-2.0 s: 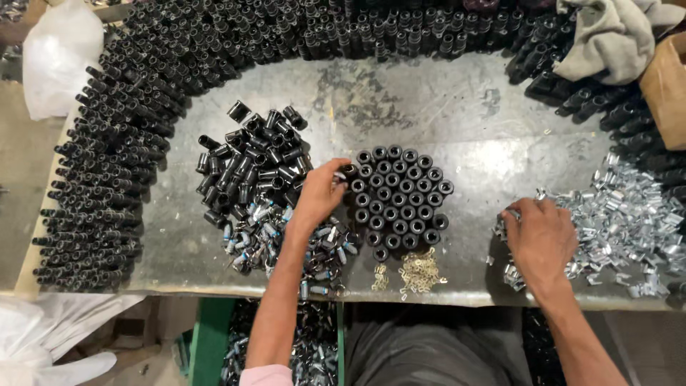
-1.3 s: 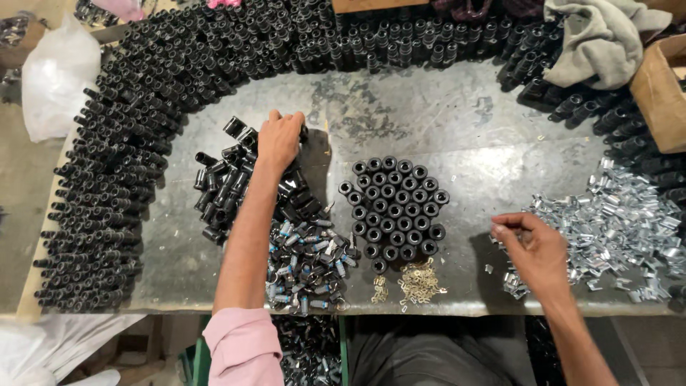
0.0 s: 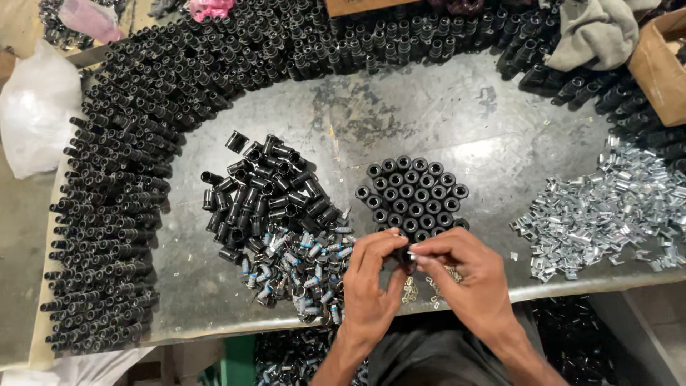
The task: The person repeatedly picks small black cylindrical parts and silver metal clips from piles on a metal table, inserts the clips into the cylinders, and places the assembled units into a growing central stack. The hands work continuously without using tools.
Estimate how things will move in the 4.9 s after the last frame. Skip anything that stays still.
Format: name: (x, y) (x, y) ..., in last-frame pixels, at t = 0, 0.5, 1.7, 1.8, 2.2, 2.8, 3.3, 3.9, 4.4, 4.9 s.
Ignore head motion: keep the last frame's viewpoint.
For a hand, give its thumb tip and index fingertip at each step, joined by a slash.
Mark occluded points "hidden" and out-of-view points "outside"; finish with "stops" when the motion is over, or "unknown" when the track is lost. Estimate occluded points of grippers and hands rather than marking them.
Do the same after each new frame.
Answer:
black cylinder: (404, 254) (425, 293) hidden hidden hidden hidden hidden hidden hidden hidden
black cylinder: (271, 144) (271, 144) (271, 144) (271, 144) (273, 144) (440, 240) (435, 254) (354, 176) (414, 161) (414, 161)
black cylinder: hidden hidden hidden hidden hidden (289, 156) (289, 156) (289, 156) (277, 148) (436, 235)
silver metal clip: (413, 255) (431, 283) hidden hidden hidden hidden hidden hidden hidden hidden
silver metal clip: hidden hidden (511, 219) (515, 211) (512, 217) (439, 242) (433, 247) hidden hidden hidden
silver metal clip: hidden hidden hidden hidden hidden hidden hidden (515, 216) (508, 220) (468, 234)
left hand: (399, 268)/(398, 241) (431, 307)/(433, 273) (314, 171)/(314, 154) (298, 168)/(294, 153) (292, 166)/(296, 149) (427, 255)/(425, 220) (431, 259)/(424, 244) (361, 177)/(351, 164) (286, 161)/(291, 146) (415, 243)/(414, 213)
right hand: (423, 262)/(418, 249) (444, 306)/(434, 287) (514, 223)/(511, 212) (521, 217)/(517, 207) (518, 224)/(517, 212) (448, 246)/(443, 233) (446, 257)/(443, 244) (512, 222)/(516, 210) (509, 225)/(508, 213) (480, 238)/(472, 226)

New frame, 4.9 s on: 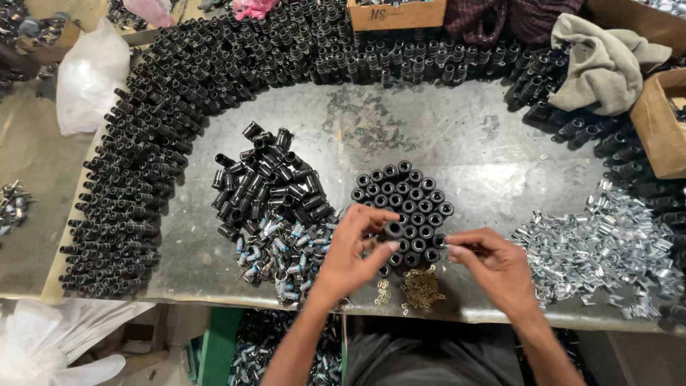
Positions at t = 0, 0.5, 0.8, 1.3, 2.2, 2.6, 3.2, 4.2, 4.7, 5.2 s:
black cylinder: (393, 229) (409, 258) (361, 213) hidden hidden hidden hidden hidden hidden hidden
black cylinder: hidden (285, 140) (285, 140) (285, 140) (413, 255) (418, 258) (384, 216) hidden hidden hidden
black cylinder: hidden hidden hidden hidden (345, 183) (345, 183) (345, 183) (337, 186) (388, 232) (404, 246)
silver metal clip: (447, 244) (412, 252) hidden hidden hidden hidden hidden hidden hidden hidden
silver metal clip: hidden hidden hidden (487, 242) (436, 256) (427, 259) hidden hidden hidden hidden
silver metal clip: hidden hidden hidden hidden hidden hidden hidden (468, 251) (404, 245) (411, 243)
left hand: (392, 243)/(395, 215) (402, 270)/(406, 242) (366, 219)/(363, 201) (313, 166)/(314, 157) (411, 272)/(409, 243) (412, 270)/(415, 246) (392, 221)/(388, 203) (340, 192)/(332, 176) (390, 242)/(385, 218) (402, 253)/(399, 233)
right hand: (457, 250)/(452, 238) (418, 270)/(414, 253) (466, 252)/(471, 234) (486, 248)/(486, 236) (448, 264)/(445, 252) (437, 267)/(434, 255) (464, 261)/(465, 243) (471, 253)/(470, 244) (414, 249)/(411, 239) (415, 248)/(415, 237)

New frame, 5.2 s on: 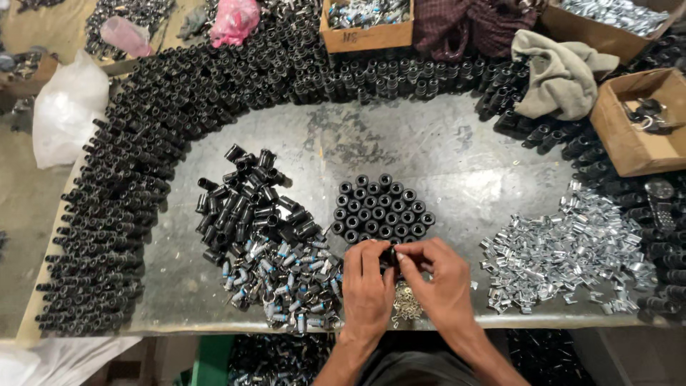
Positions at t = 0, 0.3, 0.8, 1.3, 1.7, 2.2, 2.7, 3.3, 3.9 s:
black cylinder: (389, 256) (392, 254) (370, 171) hidden hidden hidden hidden hidden hidden
black cylinder: (266, 160) (266, 160) (266, 160) (278, 151) (378, 233) (389, 262) (408, 183) stops
black cylinder: hidden hidden hidden hidden (296, 216) (296, 216) (291, 208) (359, 233) (394, 272)
silver metal clip: hidden hidden hidden (482, 251) (399, 243) (398, 257) hidden hidden hidden
left hand: (389, 263)/(384, 244) (396, 257)/(387, 242) (377, 159)/(370, 161) (281, 157)/(280, 144) (387, 236)/(373, 221) (397, 277)/(391, 250) (304, 209)/(298, 205) (358, 249)/(357, 224) (405, 272)/(390, 256)
right hand: (402, 257)/(400, 247) (411, 283)/(412, 254) (481, 251)/(483, 245) (483, 251)/(480, 242) (410, 248)/(406, 237) (395, 284)/(393, 262) (413, 180)/(411, 171) (484, 255)/(486, 242) (480, 241)/(483, 236)

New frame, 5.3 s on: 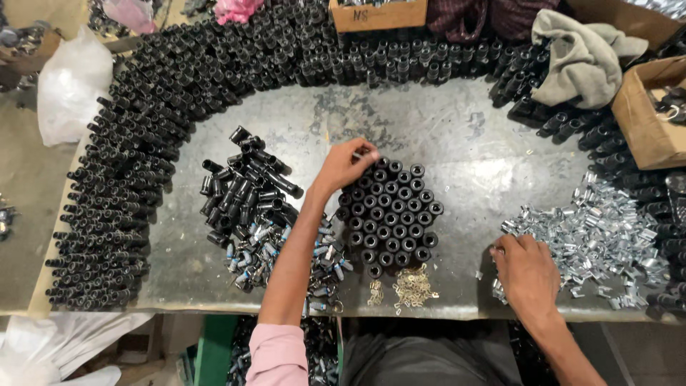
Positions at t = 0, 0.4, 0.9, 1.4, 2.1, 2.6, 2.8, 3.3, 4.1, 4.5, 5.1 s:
black cylinder: hidden (308, 213) (387, 258) (400, 268) (355, 209) hidden hidden hidden hidden hidden hidden
black cylinder: (292, 189) (292, 189) (292, 189) (292, 189) (292, 189) (290, 186) (289, 185) (391, 251) (402, 266) (404, 262) (407, 159)
silver metal clip: hidden (491, 239) (454, 251) (409, 267) hidden hidden hidden hidden hidden hidden hidden
silver metal clip: hidden hidden hidden hidden hidden (504, 247) (502, 237) (413, 268) (412, 265) hidden hidden
left hand: (376, 154)/(373, 149) (311, 207)/(313, 197) (393, 278)/(396, 243) (401, 269)/(394, 254) (368, 211)/(355, 198) (303, 181)/(306, 169) (299, 184)/(298, 174) (403, 251)/(394, 231) (407, 273)/(400, 252) (411, 267)/(401, 255) (293, 211)/(283, 200)
right hand: (492, 252)/(496, 245) (490, 246)/(489, 232) (461, 259)/(453, 248) (416, 267)/(414, 258) (466, 257)/(470, 239) (499, 248)/(503, 242) (501, 243)/(505, 236) (424, 274)/(420, 263) (420, 273)/(419, 263) (412, 281)/(413, 260) (427, 166)/(428, 154)

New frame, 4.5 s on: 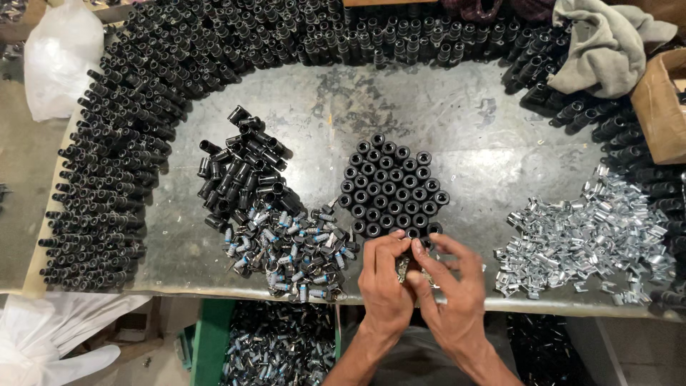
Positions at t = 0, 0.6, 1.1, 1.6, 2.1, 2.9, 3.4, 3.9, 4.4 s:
black cylinder: (411, 252) (418, 143) stops
black cylinder: hidden (269, 183) (332, 212) (388, 239) (412, 243) (402, 263) (328, 153) (349, 149) (349, 149)
black cylinder: hidden hidden hidden (279, 150) (279, 150) (279, 150) (279, 150) (275, 142) (363, 220)
silver metal clip: hidden hidden (493, 247) (455, 236) (424, 241) hidden hidden hidden hidden
silver metal clip: hidden hidden hidden hidden hidden hidden (494, 235) (500, 235) (450, 246)
left hand: (416, 256)/(407, 244) (294, 194)/(284, 182) (336, 221)/(331, 198) (395, 249)/(393, 222) (404, 255)/(412, 229) (407, 276)/(414, 253) (329, 161)/(330, 142) (278, 142)/(278, 130) (369, 230)/(363, 212)
right hand: (416, 271)/(419, 250) (436, 152)/(437, 139) (494, 249)/(500, 243) (459, 240)/(455, 226) (430, 244)/(425, 232) (419, 281)/(408, 265) (494, 246)/(495, 232) (498, 233)/(505, 231) (456, 254)/(452, 243)

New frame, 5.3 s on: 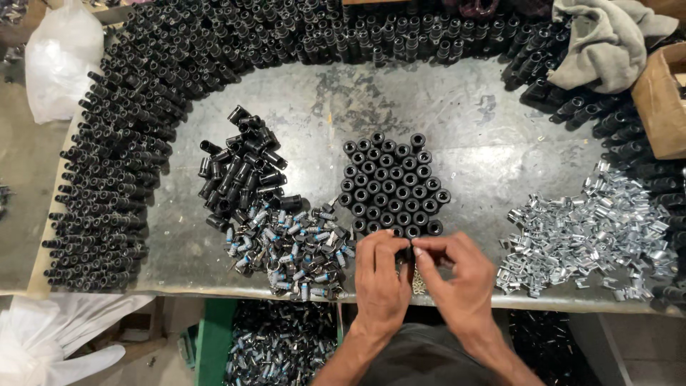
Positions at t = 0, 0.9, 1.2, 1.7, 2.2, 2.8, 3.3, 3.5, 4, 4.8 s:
black cylinder: (290, 203) (288, 198) (308, 212) (403, 243) (395, 260) (342, 200) (338, 177) stops
black cylinder: hidden hidden hidden (273, 135) (273, 135) (273, 135) (266, 132) (262, 125) (394, 227) (399, 252)
silver metal clip: hidden hidden (497, 238) (412, 248) hidden hidden hidden hidden hidden hidden
silver metal clip: hidden hidden hidden hidden hidden hidden (487, 246) (480, 252) (460, 244) (413, 253)
left hand: (408, 255)/(400, 243) (298, 208)/(297, 192) (327, 208)/(315, 194) (396, 257)/(403, 228) (404, 263)/(393, 248) (348, 207)/(339, 192) (280, 134)/(265, 127) (273, 130)/(268, 120) (392, 248)/(390, 223) (409, 271)/(417, 243)
right hand: (422, 253)/(422, 242) (507, 245)/(508, 238) (500, 243)/(497, 231) (420, 255)/(414, 242) (404, 284)/(405, 254) (468, 256)/(474, 238) (490, 255)/(490, 242) (483, 256)/(480, 243) (467, 243)/(461, 233) (419, 271)/(414, 251)

